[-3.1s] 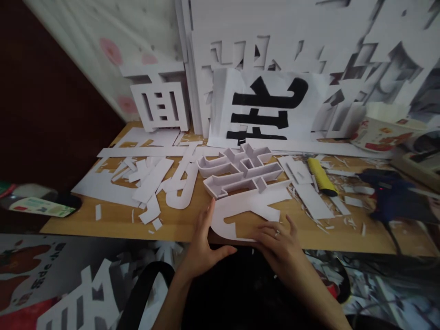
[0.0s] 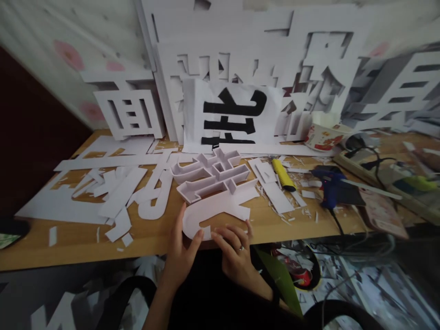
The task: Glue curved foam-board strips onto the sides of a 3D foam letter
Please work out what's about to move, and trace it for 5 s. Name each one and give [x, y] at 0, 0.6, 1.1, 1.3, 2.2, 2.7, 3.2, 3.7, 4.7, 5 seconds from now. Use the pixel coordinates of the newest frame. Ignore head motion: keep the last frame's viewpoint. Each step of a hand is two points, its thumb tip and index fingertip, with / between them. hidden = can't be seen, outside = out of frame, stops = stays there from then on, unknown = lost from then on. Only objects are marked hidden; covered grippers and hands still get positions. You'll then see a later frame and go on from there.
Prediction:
left hand: [201, 228]/[185, 206] [185, 228]/[184, 207] [201, 233]/[184, 207] unknown
right hand: [228, 242]/[212, 235] [227, 241]/[213, 232] [226, 239]/[213, 230] [226, 239]/[213, 226] [213, 238]/[212, 233] stops

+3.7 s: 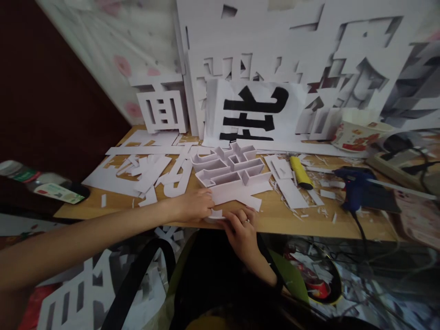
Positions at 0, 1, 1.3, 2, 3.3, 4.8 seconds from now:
left hand: [206, 213]/[203, 217] [206, 214]/[203, 220] [205, 212]/[201, 219] [183, 187]/[184, 199] [214, 217]/[200, 190] [204, 207]/[208, 202]

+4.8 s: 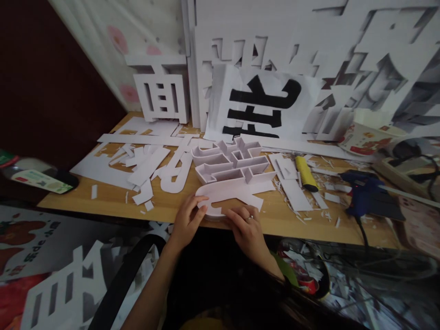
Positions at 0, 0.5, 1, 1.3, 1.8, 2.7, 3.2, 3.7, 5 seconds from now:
left hand: [204, 206]/[208, 200] [205, 205]/[208, 200] [205, 206]/[208, 200] [205, 206]/[208, 200] [205, 206]/[208, 200] [204, 206]/[210, 200] [231, 190]/[226, 171] [230, 188]/[225, 173] [216, 177]/[219, 167]
right hand: [230, 217]/[222, 212] [231, 218]/[222, 212] [232, 218]/[221, 212] [231, 218]/[222, 212] [232, 217]/[222, 212] [231, 218]/[222, 212] [232, 218]/[222, 211] [257, 200]/[250, 188] [227, 191]/[225, 176]

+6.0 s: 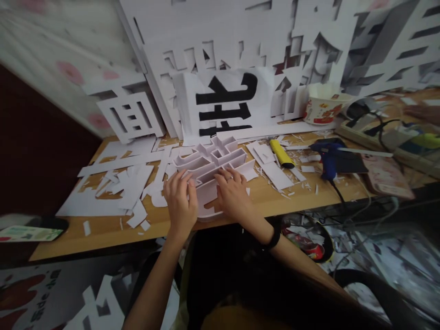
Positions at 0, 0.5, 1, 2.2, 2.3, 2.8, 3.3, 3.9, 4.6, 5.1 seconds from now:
white 3D foam letter with curved side strip: [213, 174] [213, 173] [214, 175] [209, 190] [204, 196] [173, 193] [152, 174] [148, 163] [147, 168] [154, 170]
left hand: [192, 182]/[196, 175] [205, 182]/[204, 171] [202, 181]/[204, 173] [204, 215]/[195, 198] [207, 216]/[187, 193] [185, 219]/[146, 171] [153, 196]/[128, 164] [166, 184]/[131, 153] [168, 186]/[127, 146] [167, 187]/[135, 156]
right hand: [220, 188]/[215, 178] [217, 186]/[211, 179] [215, 213]/[214, 211] [220, 198]/[225, 200] [215, 185]/[220, 187] [200, 166]/[171, 166] [157, 195]/[141, 177] [157, 177]/[133, 170] [167, 178]/[146, 173] [176, 177]/[152, 177]

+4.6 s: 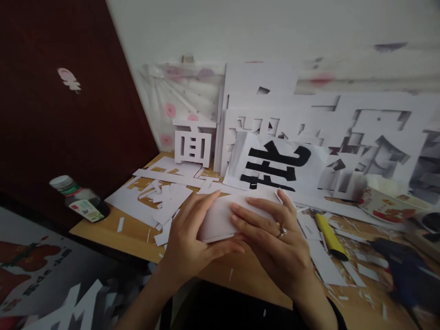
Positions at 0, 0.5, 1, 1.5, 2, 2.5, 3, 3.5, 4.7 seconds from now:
white 3D foam letter with curved side strip: [230, 215] [231, 218] [233, 217] [247, 234] [258, 248] [277, 255] [285, 263] [291, 271] [300, 301]
left hand: [243, 239]/[224, 193] [237, 237]/[221, 200] [244, 246]/[224, 198] [255, 260]/[238, 216] [272, 281]/[255, 235] outside/[303, 237] outside/[272, 226] outside/[271, 238] outside/[275, 257]
right hand: [241, 230]/[230, 220] [249, 233]/[230, 224] [255, 237]/[238, 221] [274, 239]/[280, 211] [286, 255]/[276, 229] [282, 288]/[287, 236] [294, 296]/[311, 244] [300, 305]/[317, 251] outside/[324, 274]

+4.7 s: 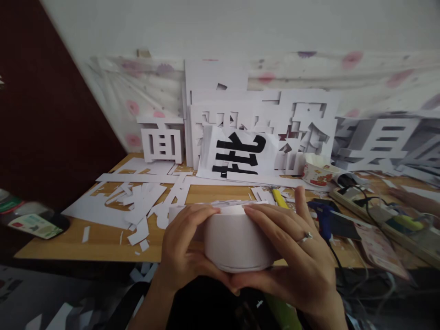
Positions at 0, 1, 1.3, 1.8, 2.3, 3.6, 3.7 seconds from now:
white 3D foam letter with curved side strip: [232, 235] [245, 236] [241, 234] [239, 246] [209, 231] [177, 219] [175, 221]
left hand: [245, 294]/[218, 212] [285, 296]/[242, 231] [263, 294]/[224, 221] [228, 311]/[205, 216] [232, 268]/[200, 203] [193, 247]/[165, 199] [192, 245]/[166, 198]
right hand: [227, 287]/[245, 212] [406, 315]/[269, 227] [352, 305]/[266, 216] [256, 284]/[261, 208] [226, 257]/[211, 215] [183, 229]/[168, 200] [182, 228]/[166, 201]

